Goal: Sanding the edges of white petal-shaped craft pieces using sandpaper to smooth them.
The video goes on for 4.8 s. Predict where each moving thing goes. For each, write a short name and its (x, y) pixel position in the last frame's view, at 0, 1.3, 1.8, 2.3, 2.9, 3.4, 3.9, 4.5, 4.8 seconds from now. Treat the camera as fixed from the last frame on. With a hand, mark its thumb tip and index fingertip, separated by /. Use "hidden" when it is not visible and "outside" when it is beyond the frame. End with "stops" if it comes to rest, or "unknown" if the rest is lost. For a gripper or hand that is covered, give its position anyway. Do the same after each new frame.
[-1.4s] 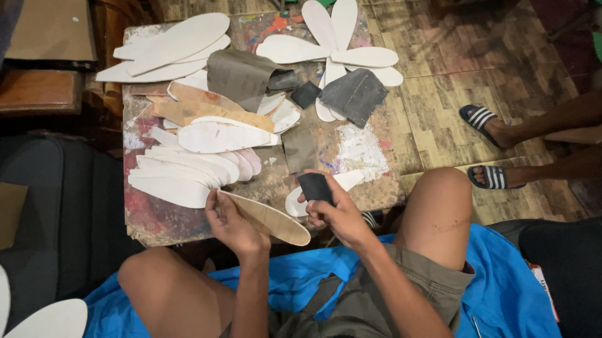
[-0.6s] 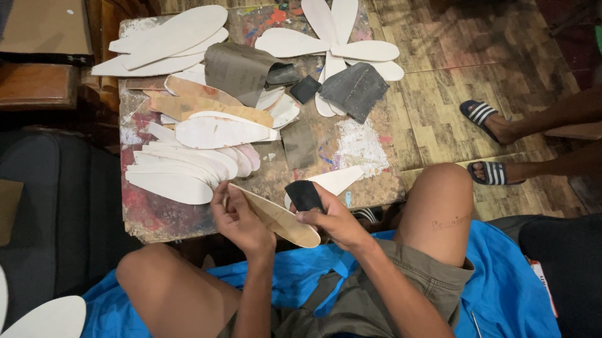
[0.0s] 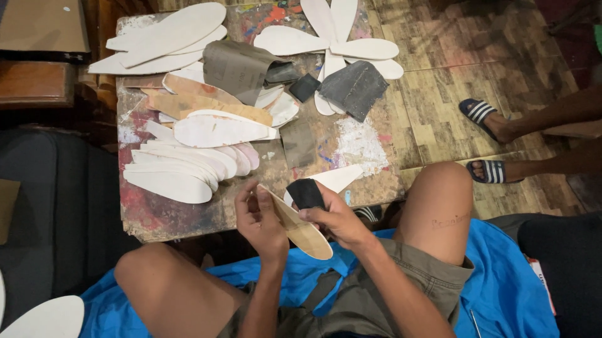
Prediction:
small black sandpaper piece: (306, 193) (303, 197) (304, 195) (305, 192) (306, 193) (306, 194) (351, 165) (386, 156) (397, 153)
white petal with bare wood back: (296, 224) (265, 216) (259, 213) (256, 209) (257, 206) (255, 200) (296, 164) (355, 160) (364, 162)
left hand: (256, 192)/(254, 181) (218, 188)/(212, 182) (209, 186)/(202, 180) (204, 193)/(201, 191) (207, 198)/(206, 198) (208, 207)/(210, 205) (251, 178)/(236, 173) (330, 211)/(330, 213) (348, 217)/(353, 217)
right hand: (299, 212)/(297, 197) (296, 221)/(293, 201) (297, 219)/(294, 200) (303, 218)/(301, 200) (299, 218)/(300, 202) (292, 201)/(292, 202) (341, 162)/(341, 164) (368, 156)/(370, 159) (389, 152)/(379, 156)

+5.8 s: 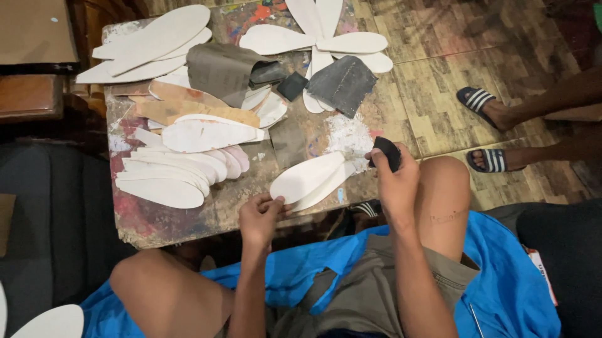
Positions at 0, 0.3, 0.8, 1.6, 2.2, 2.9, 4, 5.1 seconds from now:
small black sandpaper piece: (387, 152) (380, 152) (354, 165) (338, 165) (350, 153) (325, 165) (315, 177) (317, 186)
white petal with bare wood back: (307, 177) (313, 181) (314, 187) (310, 187) (339, 174) (360, 165) stops
white petal piece: (162, 192) (162, 192) (162, 192) (162, 192) (162, 192) (163, 187) (196, 201) (292, 200)
left hand: (278, 197)/(275, 196) (283, 201)/(280, 199) (287, 203)/(282, 200) (281, 201)/(266, 195) (321, 188)/(313, 179) (207, 184)/(178, 166) (200, 206)/(205, 206) (272, 225)/(270, 213)
right hand: (377, 150)/(372, 153) (373, 153)/(366, 156) (354, 168)/(352, 166) (339, 171)/(340, 166) (350, 157)/(349, 151) (322, 167)/(316, 162) (315, 179)/(308, 171) (304, 194)/(317, 184)

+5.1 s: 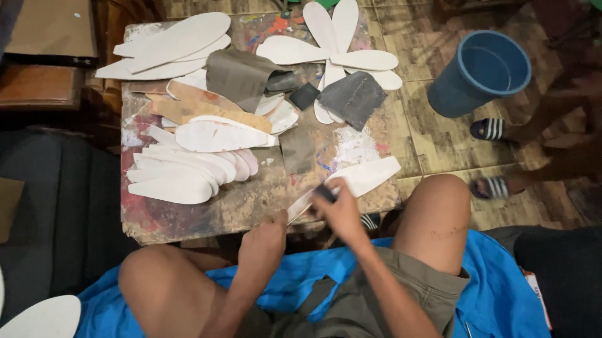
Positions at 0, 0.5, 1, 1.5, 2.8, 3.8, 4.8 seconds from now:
small black sandpaper piece: (325, 192) (317, 195) (325, 185) (335, 184) (344, 188) (344, 202) (324, 198)
white petal piece: (301, 205) (298, 207) (301, 206) (305, 205) (316, 205) (319, 205) (308, 205)
left hand: (279, 229)/(277, 216) (284, 228)/(280, 216) (282, 228)/(282, 213) (283, 228)/(280, 211) (295, 232)/(309, 205) (309, 228)/(317, 205) (297, 221)/(304, 197)
right hand: (313, 200)/(326, 191) (304, 201)/(322, 197) (314, 190)/(321, 184) (324, 186)/(334, 185) (333, 185)/(338, 191) (333, 202)/(336, 202) (320, 197)/(324, 198)

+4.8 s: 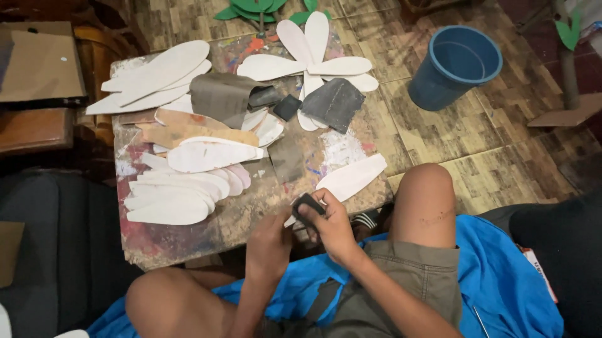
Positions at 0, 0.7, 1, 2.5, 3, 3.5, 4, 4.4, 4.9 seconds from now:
small black sandpaper piece: (308, 207) (311, 212) (309, 219) (319, 206) (328, 200) (321, 208) (327, 209) stops
white petal piece: (293, 216) (297, 211) (302, 203) (271, 238) (292, 223) (304, 223) stops
left hand: (285, 234)/(290, 210) (290, 237)/(294, 213) (299, 235)/(298, 231) (259, 219)/(268, 203) (298, 229)/(294, 210) (298, 237)/(305, 209) (320, 227)/(314, 209) (316, 225)/(313, 211) (323, 228)/(310, 229)
right hand: (304, 207)/(308, 208) (308, 210)/(317, 214) (303, 219)/(320, 218) (319, 211)/(319, 196) (318, 208)/(330, 184) (318, 209)/(315, 200) (317, 217)/(321, 202) stops

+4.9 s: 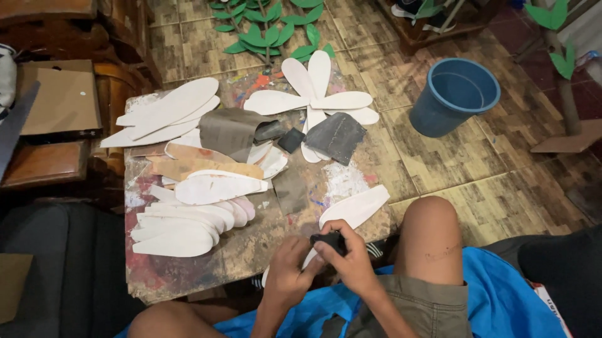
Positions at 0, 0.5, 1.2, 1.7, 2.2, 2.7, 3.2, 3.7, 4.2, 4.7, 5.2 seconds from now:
small black sandpaper piece: (328, 242) (331, 239) (333, 242) (330, 245) (325, 245) (323, 241) (323, 241) (323, 242) (319, 243) (316, 237) (315, 237)
left hand: (323, 258)/(310, 259) (326, 257)/(317, 250) (314, 254)/(313, 242) (316, 256)/(314, 253) (310, 254)/(314, 245) (308, 253)/(314, 256) (308, 251)/(310, 257) (308, 253)/(309, 251) (305, 251)/(312, 252) (300, 257)/(304, 246) (305, 254)/(306, 252)
right hand: (320, 248)/(322, 236) (320, 250)/(324, 237) (321, 249)/(322, 239) (318, 251)/(320, 246) (317, 249)/(319, 248) (314, 242)/(315, 242) (314, 242)/(314, 241) (312, 246)/(313, 246) (309, 247)/(309, 248) (311, 237)/(314, 243) (308, 240)/(313, 243)

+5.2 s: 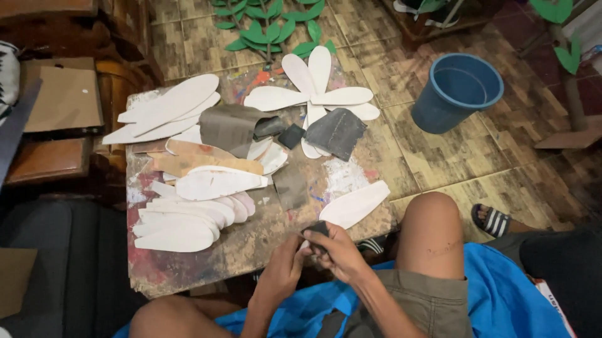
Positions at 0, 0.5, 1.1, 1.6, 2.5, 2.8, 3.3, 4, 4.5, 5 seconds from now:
small black sandpaper piece: (316, 232) (320, 231) (321, 222) (320, 221) (354, 208) (325, 219) (324, 222) (326, 216) (317, 228) (324, 217)
white petal piece: (305, 244) (298, 248) (291, 233) (292, 234) (299, 231) (298, 237) (302, 234) (301, 235) stops
left hand: (306, 248)/(307, 247) (308, 254)/(303, 245) (272, 259)/(283, 238) (273, 260)/(284, 239) (277, 263)/(288, 240) (282, 263)/(291, 241) (285, 260)/(292, 240) (279, 264)/(289, 241) (280, 264)/(289, 243) (280, 263)/(285, 239)
right hand: (309, 234)/(314, 238) (317, 230)/(312, 230) (316, 223)/(329, 195) (311, 222)/(324, 194) (354, 209)/(363, 195) (316, 223)/(337, 200) (324, 224)/(328, 219) (328, 224)/(327, 214) (313, 233)/(306, 223) (315, 222)/(317, 207)

